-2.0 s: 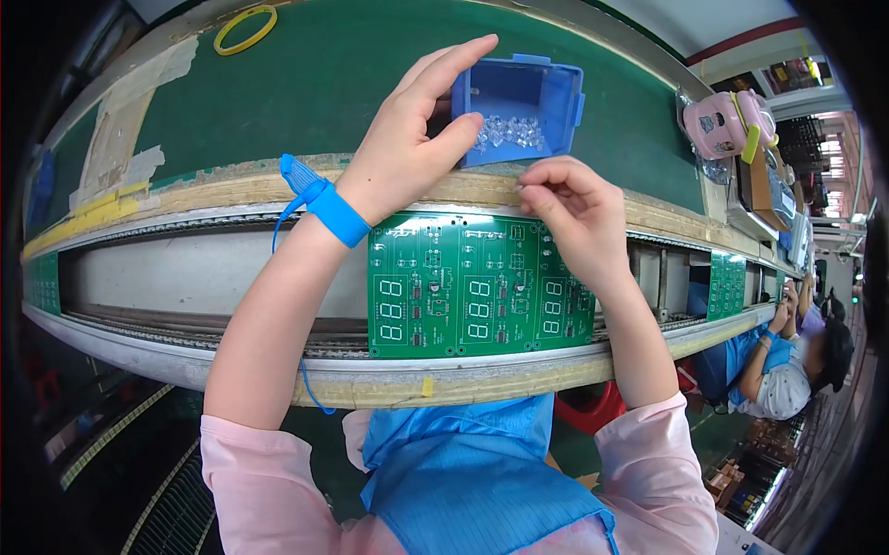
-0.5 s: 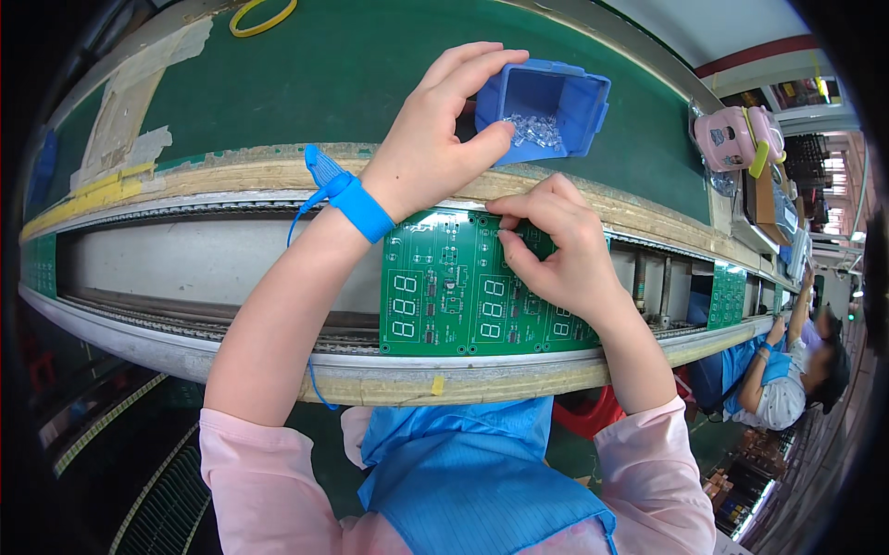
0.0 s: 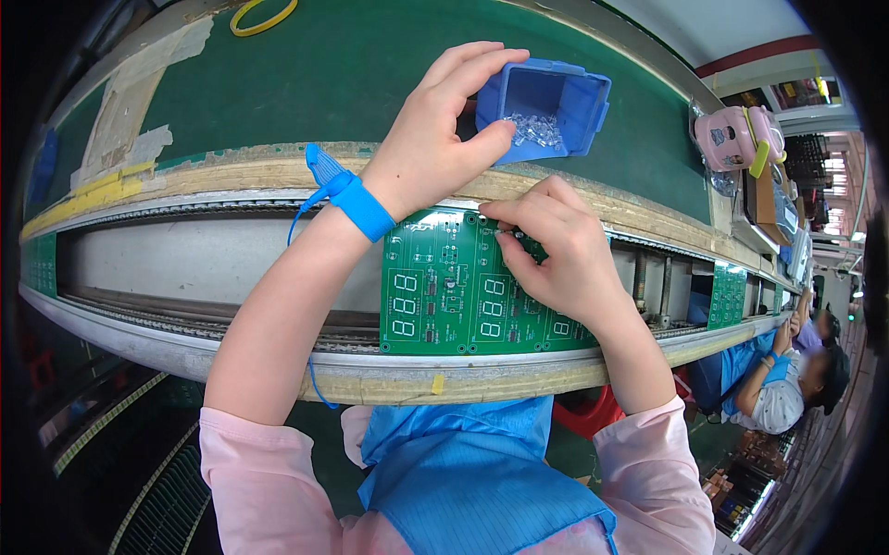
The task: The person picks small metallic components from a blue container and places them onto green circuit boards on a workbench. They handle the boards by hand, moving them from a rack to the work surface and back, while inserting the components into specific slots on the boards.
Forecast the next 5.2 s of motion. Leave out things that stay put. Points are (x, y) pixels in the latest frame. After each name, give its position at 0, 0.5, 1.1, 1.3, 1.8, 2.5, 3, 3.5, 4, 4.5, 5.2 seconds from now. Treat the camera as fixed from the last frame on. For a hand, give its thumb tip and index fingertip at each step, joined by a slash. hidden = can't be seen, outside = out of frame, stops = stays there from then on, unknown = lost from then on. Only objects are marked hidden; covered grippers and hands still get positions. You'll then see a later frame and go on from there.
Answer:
blue plastic parts bin: (543, 111) (545, 111) (560, 125) (559, 127) (554, 127) (552, 126) (548, 120) stops
green circuit board: (492, 284) (500, 283) (546, 288) (546, 288) (546, 288) (546, 288) (546, 288) (561, 287) stops
small clear LED: hidden hidden hidden (542, 154) (554, 208) (551, 230) (555, 232) (559, 233) stops
left hand: (496, 123)/(523, 57) (497, 126)/(520, 56) (513, 152)/(540, 78) (517, 157)/(541, 80) (514, 146)/(531, 70) (509, 145)/(525, 68) (507, 138)/(519, 64) (515, 138)/(529, 64) stops
right hand: (512, 237)/(493, 211) (488, 314)/(475, 275) (558, 172)/(556, 152) (556, 166)/(554, 152) (563, 203)/(551, 193) (562, 233)/(557, 224) (453, 262)/(439, 245) (500, 249)/(480, 245) (572, 239)/(568, 233) (570, 243)/(569, 206) (568, 243)/(575, 194)

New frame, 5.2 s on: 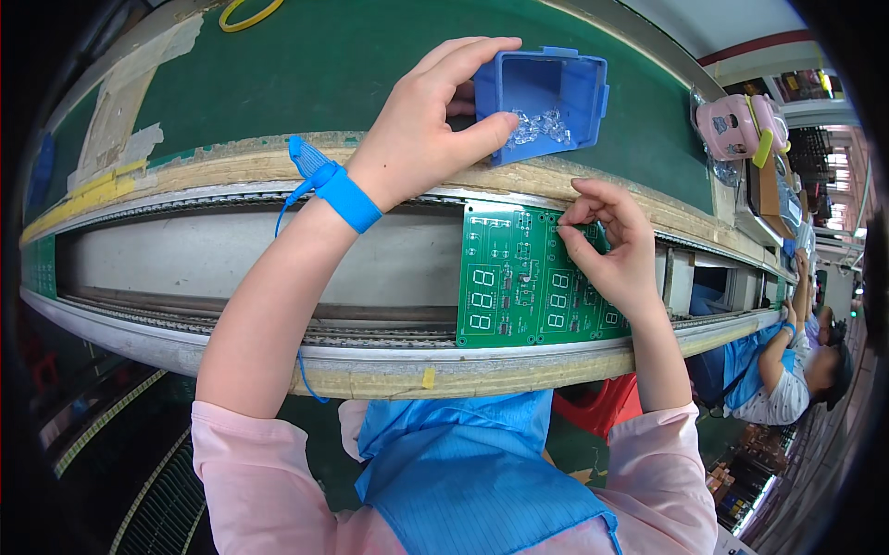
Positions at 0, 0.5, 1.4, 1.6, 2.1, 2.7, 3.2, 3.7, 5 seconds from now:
blue plastic parts bin: (542, 104) (542, 103) (531, 93) stops
left hand: (508, 121)/(518, 45) (510, 121)/(522, 46) (501, 95)/(477, 31) (496, 85)/(477, 33) (491, 77)/(468, 13) (133, 452)/(81, 404) (319, 327)/(298, 312) (350, 294)/(340, 285) (474, 305)/(484, 289)
right hand: (566, 233)/(572, 181) (566, 230)/(575, 180) (567, 229)/(576, 179) (567, 230)/(576, 180) (569, 230)/(570, 183) (584, 221)/(585, 185) (582, 203)/(598, 150) (619, 322)/(651, 259) (600, 291)/(614, 265)

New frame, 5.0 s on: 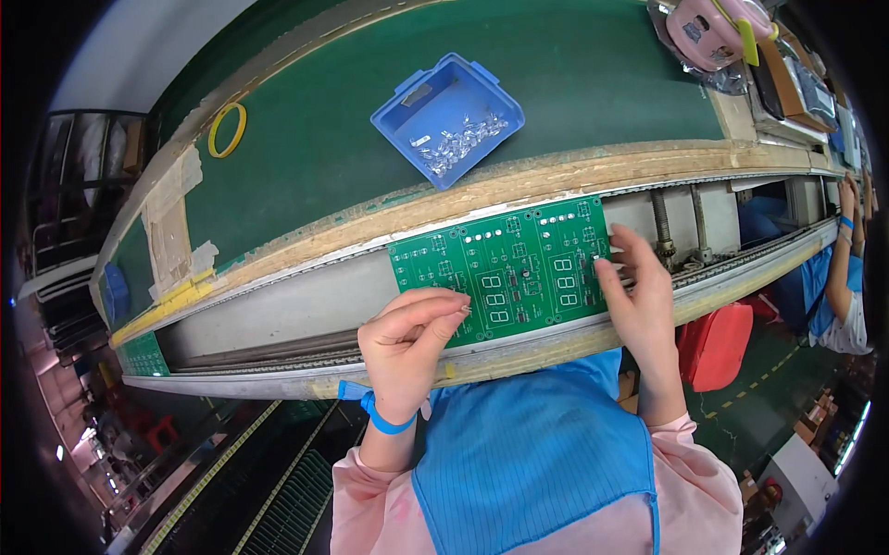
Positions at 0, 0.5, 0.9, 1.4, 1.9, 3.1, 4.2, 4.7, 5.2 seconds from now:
small clear LED: (467, 308) (461, 294) (465, 268) (460, 259) (463, 257) hidden hidden hidden hidden
left hand: (459, 314)/(459, 302) (453, 304)/(441, 282) (458, 276)/(454, 263) (449, 267)/(443, 259) (449, 264)/(446, 258) (457, 261)/(458, 252) (465, 266)/(445, 257) (489, 222)/(469, 223) (437, 161)/(433, 141)
right hand: (603, 260)/(617, 228) (545, 132)/(534, 90) (437, 141)/(429, 131) (437, 150)/(431, 138) (438, 167)/(433, 152) (455, 160)/(447, 148) (462, 156)/(454, 146) (468, 154)/(457, 144) (512, 221)/(501, 214)

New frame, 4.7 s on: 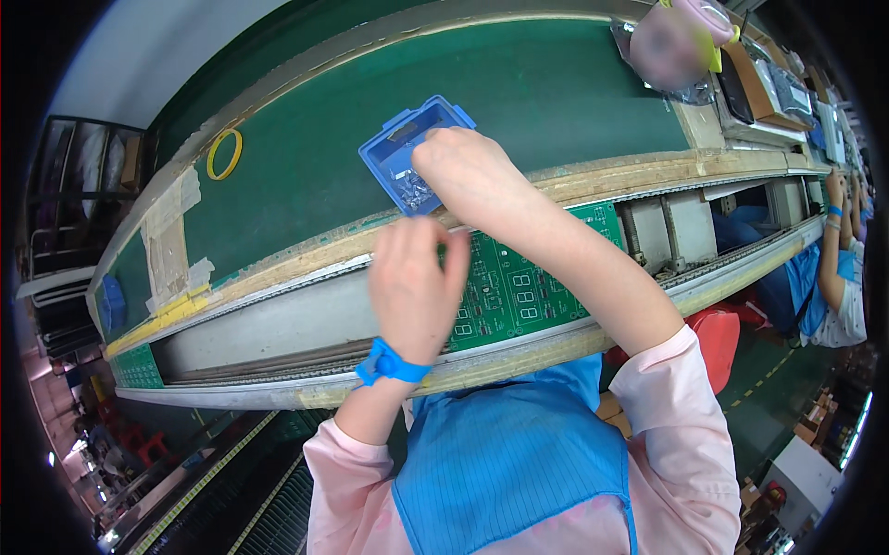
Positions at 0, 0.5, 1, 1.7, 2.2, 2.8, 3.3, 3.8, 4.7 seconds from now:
small clear LED: hidden (470, 232) (481, 267) (472, 264) (466, 251) (465, 249) (446, 255) hidden hidden
small clear LED: hidden hidden hidden (380, 221) (425, 265) (429, 269) (428, 268) (432, 269) (448, 256)
left hand: (459, 241)/(440, 242) (412, 186)/(408, 168) (415, 172)/(418, 171) (368, 232)/(369, 224) (411, 276)/(418, 262) (417, 280)/(422, 266) (418, 278)/(420, 267) (424, 275)/(422, 262) (440, 261)/(436, 248)
right hand: (441, 179)/(431, 170) (477, 238)/(467, 233) (487, 272)/(477, 259) (486, 266)/(482, 260) (480, 249)/(474, 239) (478, 250)/(472, 239) (470, 260)/(468, 254) stops

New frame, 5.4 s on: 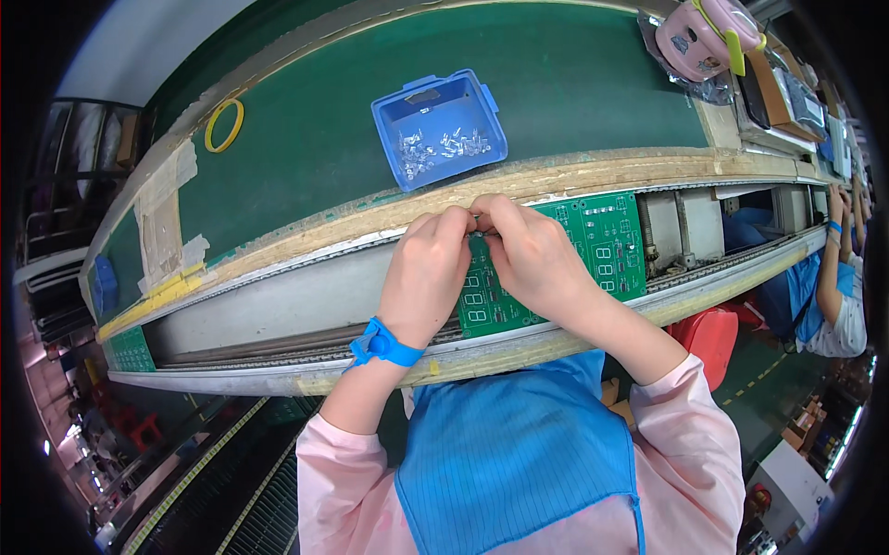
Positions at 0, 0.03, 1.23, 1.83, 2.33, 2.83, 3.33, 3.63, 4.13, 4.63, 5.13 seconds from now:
small clear LED: (475, 218) (474, 218) hidden (492, 230) (492, 227) (495, 226) hidden hidden hidden hidden hidden
small clear LED: hidden hidden hidden hidden hidden hidden hidden hidden (423, 241) (434, 240) (445, 240)
left hand: (463, 240)/(465, 227) (461, 241)/(462, 228) (435, 146)/(440, 144) (452, 137)/(454, 139) (448, 131)/(450, 122) (445, 133)/(446, 123) (443, 127)/(446, 118) (405, 174)/(411, 155) (415, 252)/(410, 231) (426, 249)/(420, 234) (435, 247)/(434, 235)
right hand: (493, 237)/(483, 211) (494, 237)/(482, 211) (500, 232)/(489, 218) (506, 231)/(507, 217) (506, 228)/(508, 216) (508, 227)/(509, 219) (509, 228)/(499, 216) (509, 226)/(497, 211) (442, 146)/(438, 140) (431, 150)/(425, 142) (425, 146)/(423, 130)

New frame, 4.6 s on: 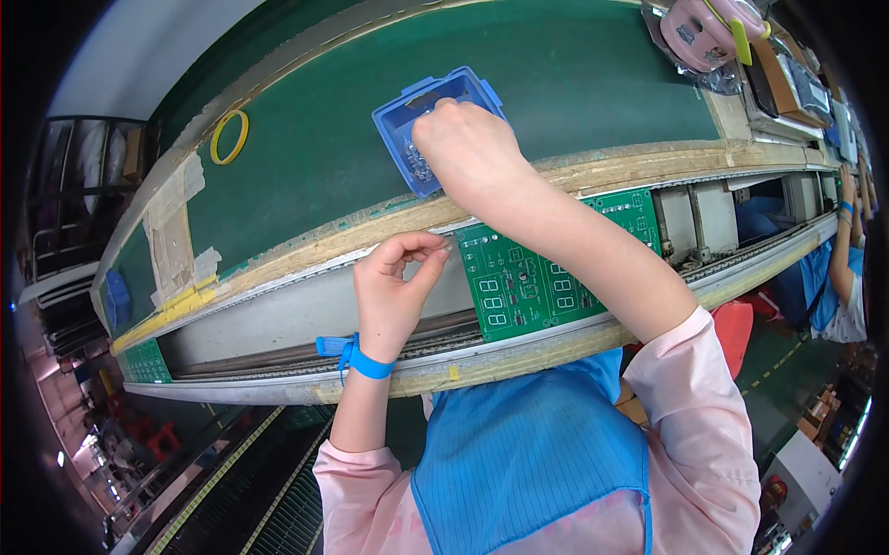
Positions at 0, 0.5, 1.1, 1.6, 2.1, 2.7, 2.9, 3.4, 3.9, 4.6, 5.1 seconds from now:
small clear LED: (450, 244) (461, 244) (465, 244) stops
small clear LED: hidden hidden (486, 226) (517, 241) (483, 236) (483, 234) (482, 234) (478, 234) (475, 243) stops
small clear LED: hidden hidden hidden hidden hidden hidden hidden hidden (452, 184) (486, 278) (492, 257)
left hand: (441, 254)/(435, 238) (451, 251)/(450, 239) (463, 251)/(469, 242) (438, 187)/(435, 176) (437, 148)/(442, 146) (445, 146)/(446, 145) (438, 150)/(442, 143) (439, 145)/(443, 142) (434, 193)/(429, 192) (437, 267)/(438, 272) (473, 267)/(474, 269)
right hand: (443, 153)/(437, 145) (437, 148)/(434, 133) (499, 227)/(486, 218) (527, 241)/(519, 231) (502, 241)/(485, 227) (498, 236)/(479, 225) (498, 237)/(477, 225) (495, 240)/(472, 227) (492, 243)/(475, 210) (493, 278)/(484, 270) (502, 259)/(492, 252)

